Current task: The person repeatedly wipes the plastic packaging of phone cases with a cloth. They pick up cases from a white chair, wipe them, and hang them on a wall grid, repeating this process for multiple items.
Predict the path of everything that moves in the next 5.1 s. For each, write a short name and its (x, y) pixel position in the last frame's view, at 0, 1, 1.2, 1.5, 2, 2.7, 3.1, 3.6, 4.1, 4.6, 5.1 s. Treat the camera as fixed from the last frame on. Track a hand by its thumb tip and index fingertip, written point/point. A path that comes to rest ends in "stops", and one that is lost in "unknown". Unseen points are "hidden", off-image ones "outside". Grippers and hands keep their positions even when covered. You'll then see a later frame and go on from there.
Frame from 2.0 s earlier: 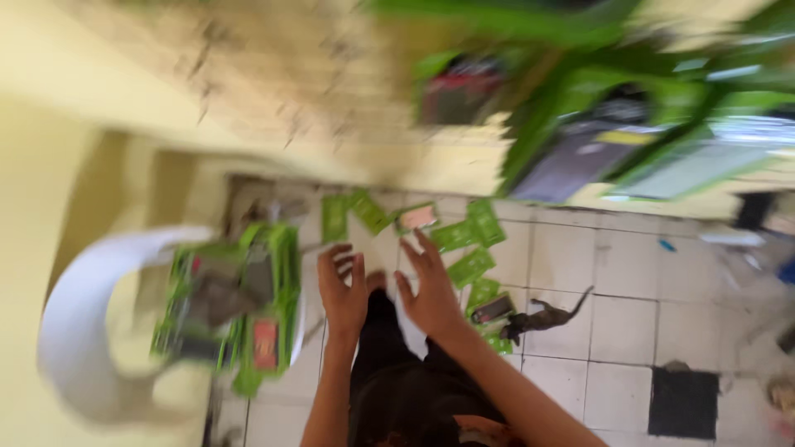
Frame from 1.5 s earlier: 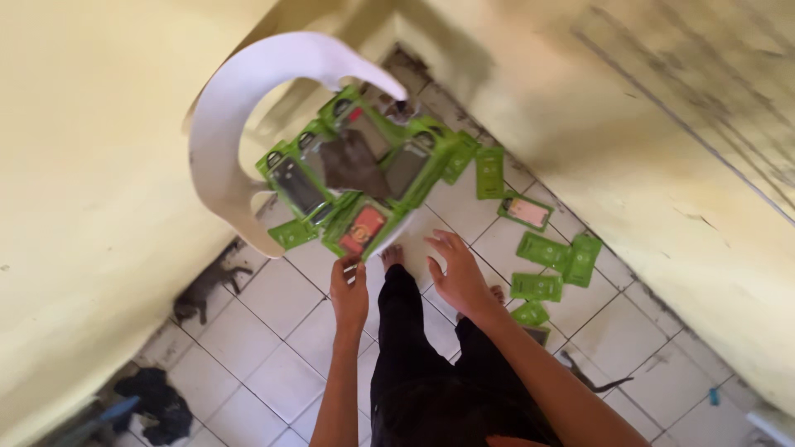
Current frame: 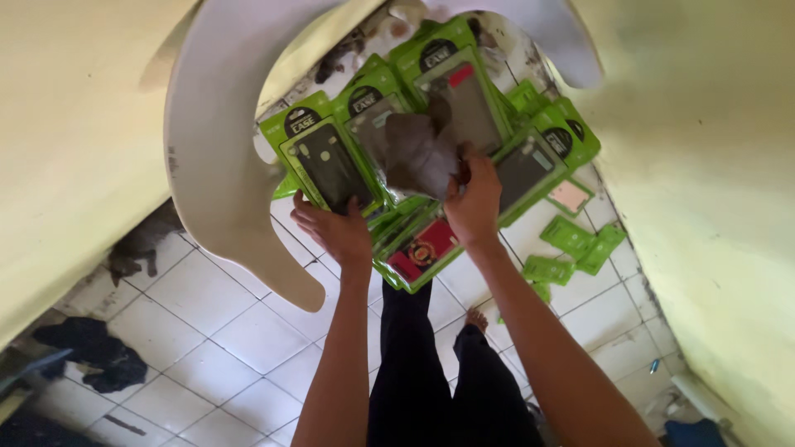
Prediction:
gray-brown wiping cloth: (420, 151) outside outside outside outside outside outside outside (433, 305) (385, 196) (378, 208)
black phone case in green packaging: (325, 161) outside outside outside outside outside outside outside (325, 377) (323, 354) (433, 358)
left hand: (356, 199)/(300, 189) outside outside outside outside outside outside outside (308, 380)/(307, 349) (308, 358)/(306, 331) (422, 349)/(414, 319)
right hand: (452, 183)/(469, 156) outside outside outside outside outside outside outside (429, 291)/(425, 279) (393, 208)/(406, 194) (504, 375)/(501, 349)

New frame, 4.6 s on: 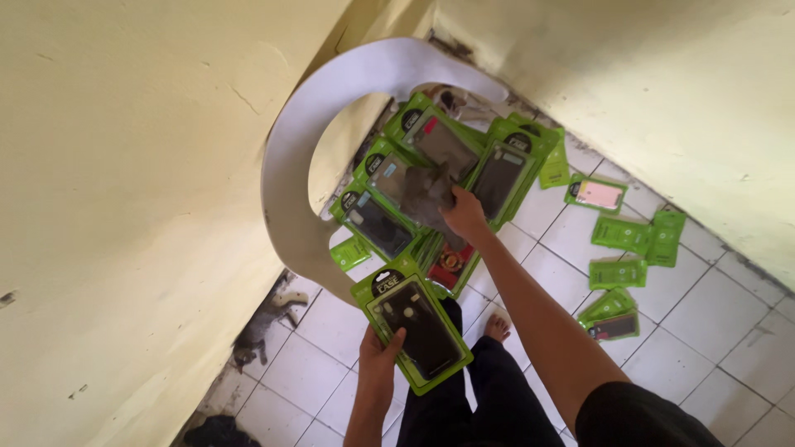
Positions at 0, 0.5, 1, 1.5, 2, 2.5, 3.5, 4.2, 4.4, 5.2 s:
gray-brown wiping cloth: (429, 199) (426, 209) (426, 209) (426, 209) (426, 209) (426, 209) (436, 188) (531, 213) (584, 244) (567, 219)
black phone case in green packaging: (412, 327) (491, 294) outside outside outside outside stops
dark gray phone case with blue label in green packaging: (388, 176) (388, 176) (388, 176) (388, 176) (388, 176) (388, 176) (388, 176) (413, 182) (411, 179) (460, 288)
left hand: (402, 333)/(397, 316) (489, 296)/(478, 279) outside outside outside outside (424, 237)/(405, 232) (436, 187)/(398, 203) (441, 177)/(395, 196) (441, 334)/(447, 284)
right hand: (440, 209)/(449, 196) (581, 310)/(574, 293) outside outside outside outside (468, 197)/(470, 174) (567, 216)/(547, 199) (634, 241)/(612, 234) (567, 272)/(549, 236)

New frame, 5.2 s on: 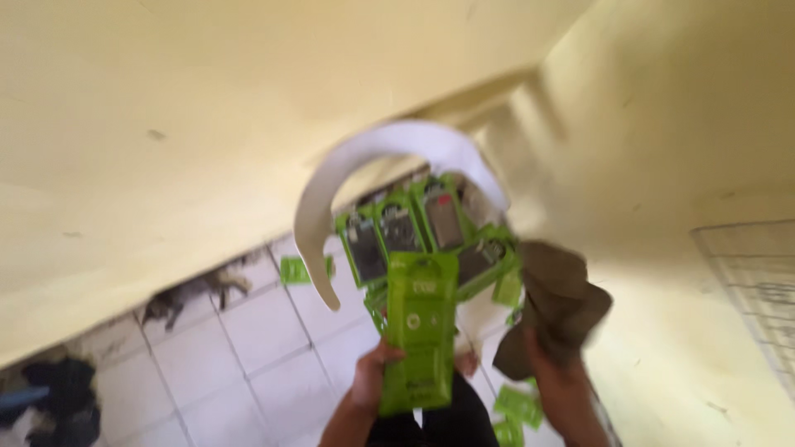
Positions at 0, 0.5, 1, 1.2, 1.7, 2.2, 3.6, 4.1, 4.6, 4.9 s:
gray-brown wiping cloth: (556, 304) (265, 380) outside outside outside outside (407, 263) (413, 253) stops
dark gray phone case with blue label in green packaging: (420, 329) (316, 241) (401, 294) (432, 303) (428, 400) (328, 286) (374, 357) (407, 341) (607, 433) outside
left hand: (399, 354)/(420, 316) (276, 291)/(338, 253) (356, 314)/(370, 278) (350, 337)/(369, 293) (396, 359)/(475, 320) (227, 259)/(330, 221) (343, 325)/(366, 324) (383, 299)/(403, 304) (641, 403)/(636, 405) outside
right hand: (525, 352)/(527, 316) (290, 429)/(280, 339) (494, 414)/(486, 368) outside/(633, 415) outside/(401, 420) (427, 420)/(416, 364) (419, 262)/(421, 256) (460, 271)/(460, 262) outside outside

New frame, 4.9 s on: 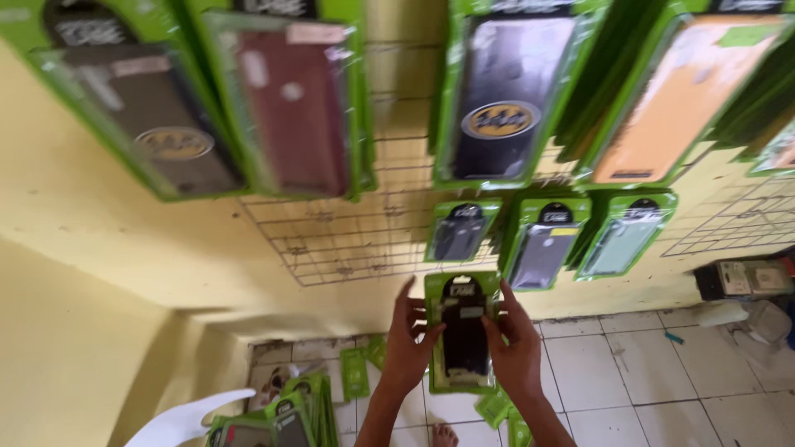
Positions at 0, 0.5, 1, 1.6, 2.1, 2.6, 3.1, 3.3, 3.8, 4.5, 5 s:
gray-brown wiping cloth: outside outside outside outside outside outside outside (300, 430) (423, 398) (341, 377) outside
dark gray phone case with blue label in green packaging: (462, 333) (454, 265) (459, 238) (477, 237) stops
black phone case with white label in green packaging: (292, 426) (292, 426) (292, 426) (292, 426) (292, 426) (292, 426) (292, 426) (292, 426) (318, 410) (358, 434) (321, 416)
left hand: (441, 326)/(417, 283) (439, 261)/(434, 224) (450, 253)/(446, 212) (412, 329)/(393, 298) outside (304, 445)/outside outside outside (344, 422)/(307, 433) outside/(355, 424) outside/(336, 406)
right hand: (486, 320)/(503, 280) (475, 257)/(475, 222) (457, 259)/(482, 209) (441, 321)/(457, 285) (347, 425)/(343, 416) (357, 443)/outside (318, 439)/outside (338, 414)/(340, 430) (435, 404)/(433, 390) (355, 401)/(345, 358) outside

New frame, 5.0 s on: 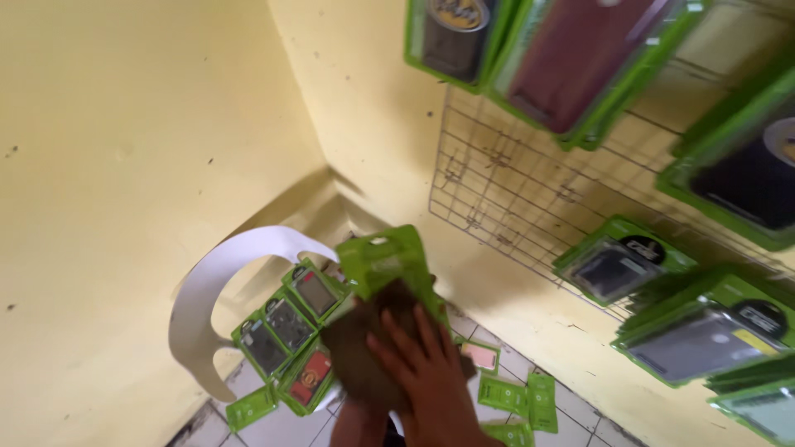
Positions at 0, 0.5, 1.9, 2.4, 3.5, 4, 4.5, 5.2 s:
gray-brown wiping cloth: (379, 348) (508, 335) (503, 302) (420, 316) (353, 344) (298, 306) (288, 320) (288, 320)
black phone case with white label in green packaging: (391, 286) (441, 324) (427, 364) (405, 351) (279, 379) (297, 390) (332, 356) (582, 304)
left hand: (363, 307)/(407, 287) (403, 302)/(386, 277) (396, 321)/(422, 315) (374, 315)/(403, 301) (238, 367)/(258, 358) (263, 377)/(279, 376) (314, 329)/(323, 336) (582, 274)/(582, 240)
right hand: (394, 397)/(371, 329) (471, 349)/(473, 331) (486, 318)/(486, 310) (440, 368)/(420, 315) (363, 338)/(365, 326) (313, 309)/(311, 300) (376, 315)/(371, 316) (633, 313)/(655, 285)

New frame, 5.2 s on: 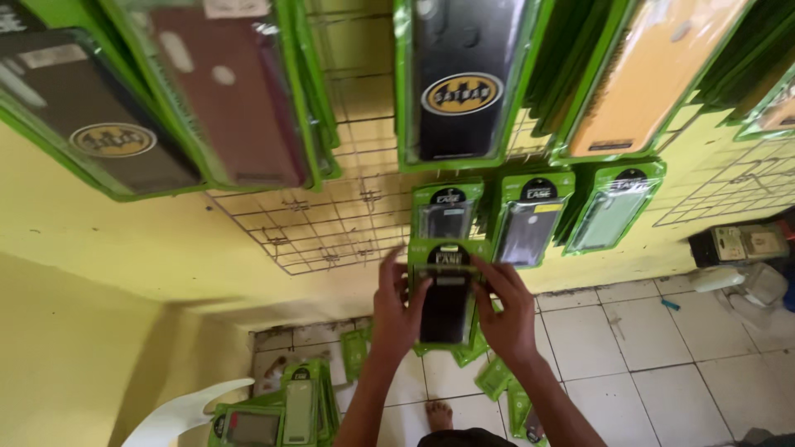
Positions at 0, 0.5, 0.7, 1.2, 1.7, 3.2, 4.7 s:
gray-brown wiping cloth: outside outside outside outside outside (320, 422) outside
black phone case with white label in green packaging: (445, 298) (445, 253) (447, 244) (475, 219) stops
left hand: (425, 281)/(406, 252) (431, 234)/(430, 204) (436, 237)/(436, 205) (356, 344)/(329, 319) outside outside outside
right hand: (477, 285)/(474, 255) (471, 239)/(466, 205) (458, 248)/(465, 203) (374, 363)/(380, 315) (302, 444)/(300, 439) (330, 421)/(339, 423) outside

